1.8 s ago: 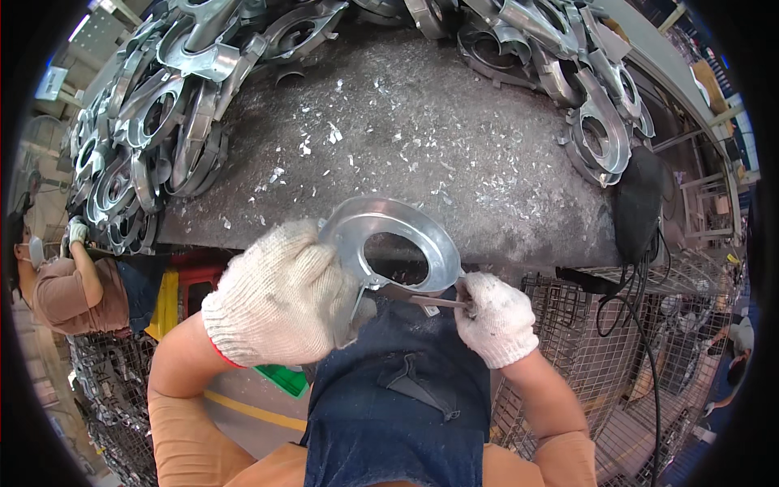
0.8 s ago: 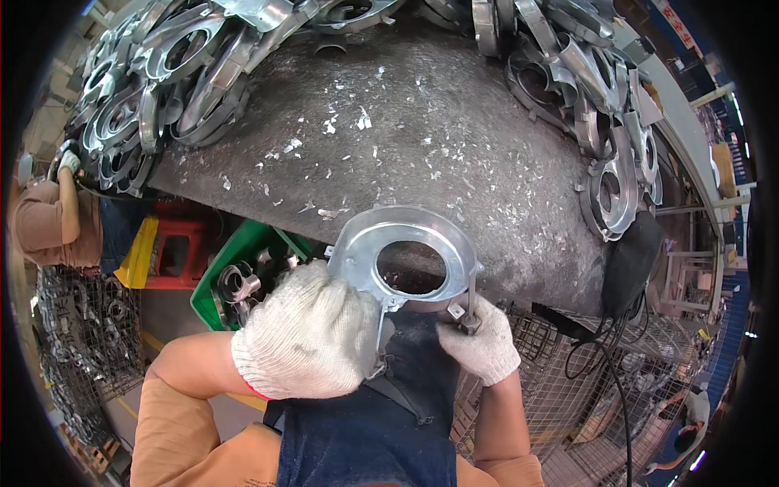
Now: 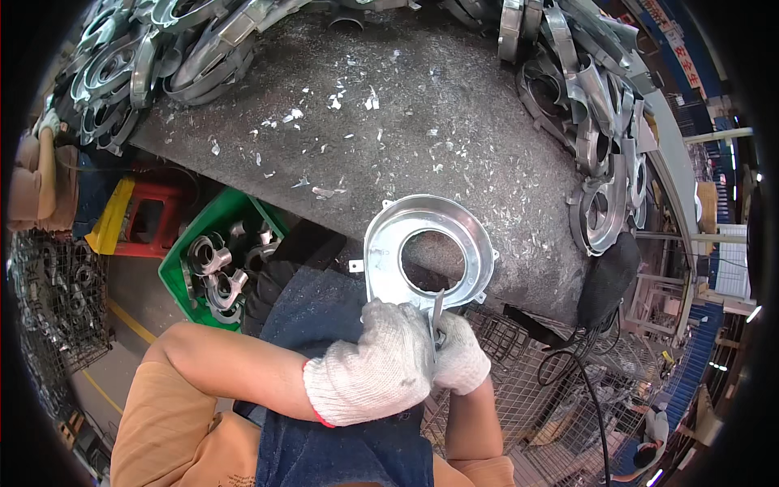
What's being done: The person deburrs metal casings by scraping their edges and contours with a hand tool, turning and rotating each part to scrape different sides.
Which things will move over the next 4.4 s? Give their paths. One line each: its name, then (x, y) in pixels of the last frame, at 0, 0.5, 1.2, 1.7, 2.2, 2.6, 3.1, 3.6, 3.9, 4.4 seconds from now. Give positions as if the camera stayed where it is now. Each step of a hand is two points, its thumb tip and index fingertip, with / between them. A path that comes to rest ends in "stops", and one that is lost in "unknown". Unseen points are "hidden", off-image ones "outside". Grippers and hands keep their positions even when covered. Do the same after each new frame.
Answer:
silver metal ring casing: (426, 256) (429, 254) (431, 250) (418, 256) (416, 254) (375, 225) (374, 257) (379, 258) (380, 252) (385, 251)
metal hand scraper: (437, 321) (453, 313) (451, 313) (411, 330) (393, 346) (392, 333) (349, 280) (351, 284) (394, 308) (367, 312)
left hand: (404, 355)/(408, 323) (408, 351)/(409, 322) (415, 352)/(418, 316) (374, 346)/(388, 303) (360, 346)/(379, 300) (302, 290)/(320, 261) (297, 312)/(314, 280) (300, 317)/(315, 284) (303, 308)/(312, 276) (307, 314)/(317, 282)
right hand: (398, 349)/(401, 324) (427, 319)/(440, 310) (425, 314)/(439, 310) (389, 360)/(382, 334) (375, 368)/(381, 355) (371, 377)/(364, 357) (329, 354)/(336, 287) (328, 346)/(347, 324) (361, 351)/(366, 325) (336, 345)/(345, 314)

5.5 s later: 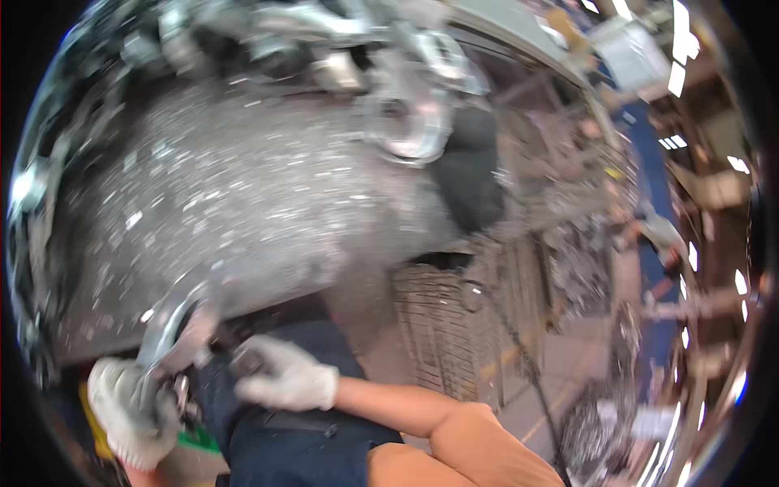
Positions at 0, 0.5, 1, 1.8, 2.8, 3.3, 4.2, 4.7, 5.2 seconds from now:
silver metal ring casing: (180, 326) (227, 303) (228, 305) (224, 300) hidden hidden hidden hidden hidden
metal hand scraper: (243, 359) (297, 346) (301, 351) (335, 356) (424, 210) (422, 217) (399, 241) (385, 257) (329, 313)
silver metal ring casing: (404, 116) (404, 116) (404, 116) (404, 116) (404, 116) (333, 154) (117, 193) (223, 273) (196, 279)
silver metal ring casing: hidden hidden hidden hidden hidden hidden (112, 157) (121, 206) (121, 206)
left hand: (161, 395)/(156, 376) (196, 391)/(180, 371) (243, 393)/(219, 375) (215, 395)/(194, 368) (371, 182)/(382, 154) (313, 206)/(287, 168) (146, 228)/(131, 225) (247, 330)/(240, 315) (235, 343)/(204, 335)
right hand: (240, 383)/(237, 359) (288, 387)/(286, 369) (301, 388)/(309, 352) (326, 392)/(331, 361) (375, 233)/(414, 220) (380, 228)/(416, 210) (395, 215)/(426, 197) (363, 266)/(403, 225) (366, 358)/(343, 308)

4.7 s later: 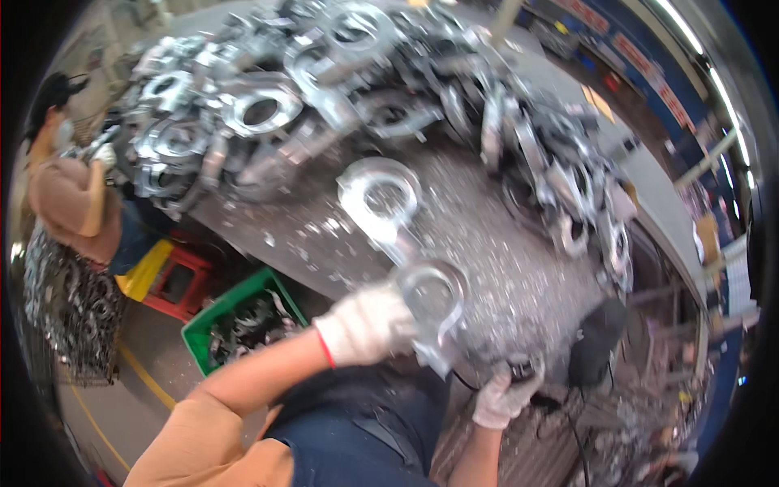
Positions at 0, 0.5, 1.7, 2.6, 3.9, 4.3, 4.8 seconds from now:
metal hand scraper: (517, 368) (464, 380) (441, 384) (440, 364) (452, 326) (451, 318) (432, 317)
silver metal ring casing: (428, 307) (424, 298) (422, 297) (416, 307) (424, 322) stops
left hand: (401, 352)/(408, 340) (399, 353)/(387, 332) (397, 354)/(397, 343) (399, 363)/(387, 350) (421, 380)/(412, 369) (410, 379)/(397, 367) (406, 382)/(398, 368)
right hand: (505, 364)/(538, 355) (460, 424)/(479, 381) (445, 427)/(453, 386) (432, 412)/(450, 371) (462, 377)/(471, 335) (470, 371)/(469, 329) (458, 373)/(455, 331)

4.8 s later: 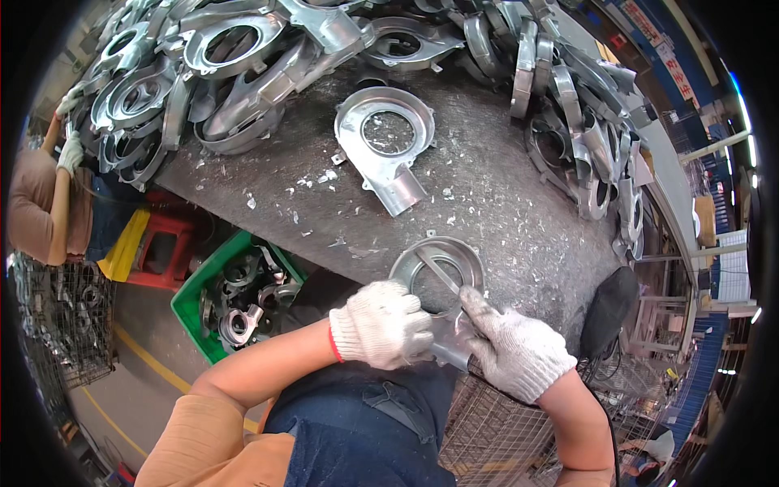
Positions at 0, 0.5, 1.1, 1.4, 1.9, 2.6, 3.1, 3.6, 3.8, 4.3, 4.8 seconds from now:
metal hand scraper: (447, 280) (444, 287) (435, 294) (430, 305) (431, 308) (447, 328) (471, 358) (467, 343) (469, 334) (498, 342) (484, 347)
silver metal ring casing: (438, 290) (441, 292) (439, 285) (439, 285) (439, 285) (441, 282) (430, 290) (423, 302) (425, 300) (429, 302) (435, 310)
left hand: (419, 355)/(410, 341) (423, 356)/(412, 342) (401, 323)/(388, 252) (400, 324)/(391, 251) (398, 322)/(397, 253) (391, 321)/(405, 287) (390, 350)/(386, 335) (402, 365)/(375, 352) (395, 364)/(377, 348) (395, 352)/(382, 340) (436, 365)/(400, 367)
right hand: (478, 347)/(474, 296) (475, 351)/(466, 298) (458, 361)/(460, 306) (457, 374)/(454, 319) (460, 375)/(456, 322) (474, 387)/(471, 342) (451, 377)/(470, 360) (450, 365)/(469, 348) (450, 360)/(468, 343) (473, 355)/(494, 341) (456, 375)/(460, 361)

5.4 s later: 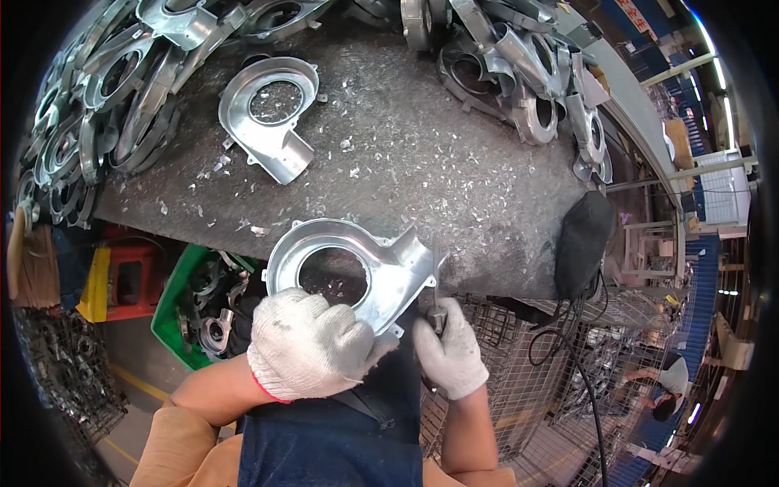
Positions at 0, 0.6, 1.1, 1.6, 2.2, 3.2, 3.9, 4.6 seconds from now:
metal hand scraper: (436, 302) (398, 299) (348, 335) (386, 351) (384, 348) (375, 306) (423, 299) (451, 326)
silver metal ring casing: (347, 278) (331, 270) (318, 263) (322, 270) (343, 266) (336, 253) (366, 239) (405, 251)
left hand: (376, 341)/(342, 350) (341, 333)/(311, 329) (294, 295)/(283, 300) (333, 355)/(298, 324) (324, 310)/(323, 315) (323, 263)/(315, 280) (393, 301)/(379, 289) (395, 336)/(382, 320)
right hand: (421, 319)/(430, 308) (386, 324)/(402, 305) (362, 366)/(361, 345) (406, 365)/(415, 352) (379, 359)/(390, 350) (377, 316)/(391, 305) (394, 322)/(400, 316) (419, 335)/(434, 302)

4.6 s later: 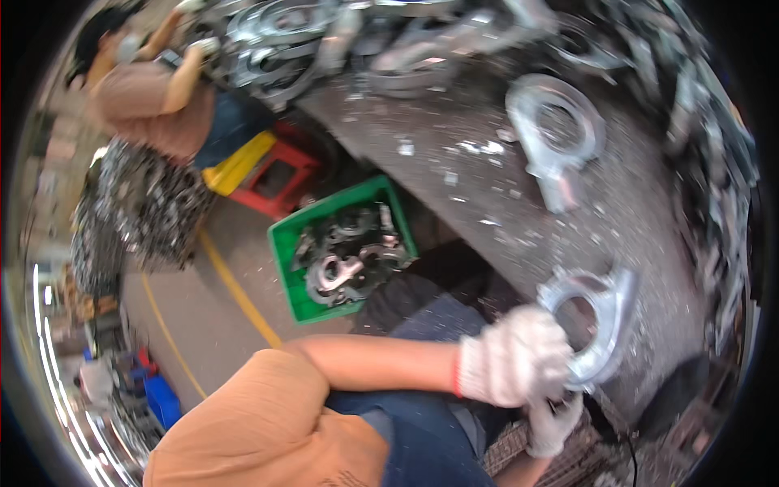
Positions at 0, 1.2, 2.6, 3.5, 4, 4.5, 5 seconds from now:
metal hand scraper: (557, 399) (543, 384) (535, 381) (515, 406) (506, 409) (518, 395) (531, 381)
silver metal ring casing: (588, 323) (548, 309) (558, 323) (549, 330) (548, 329) (560, 328) (566, 330)
left hand: (541, 389)/(542, 371) (514, 394)/(504, 381) (497, 370)/(505, 350) (485, 384)/(513, 354) (487, 379)/(508, 357) (516, 364)/(528, 342) (538, 350)/(531, 341)
right hand: (530, 392)/(558, 371) (517, 383)/(529, 375) (522, 380)/(538, 372) (522, 427)/(524, 413) (511, 425)/(519, 416) (521, 406)/(532, 400) (525, 392)/(538, 389)

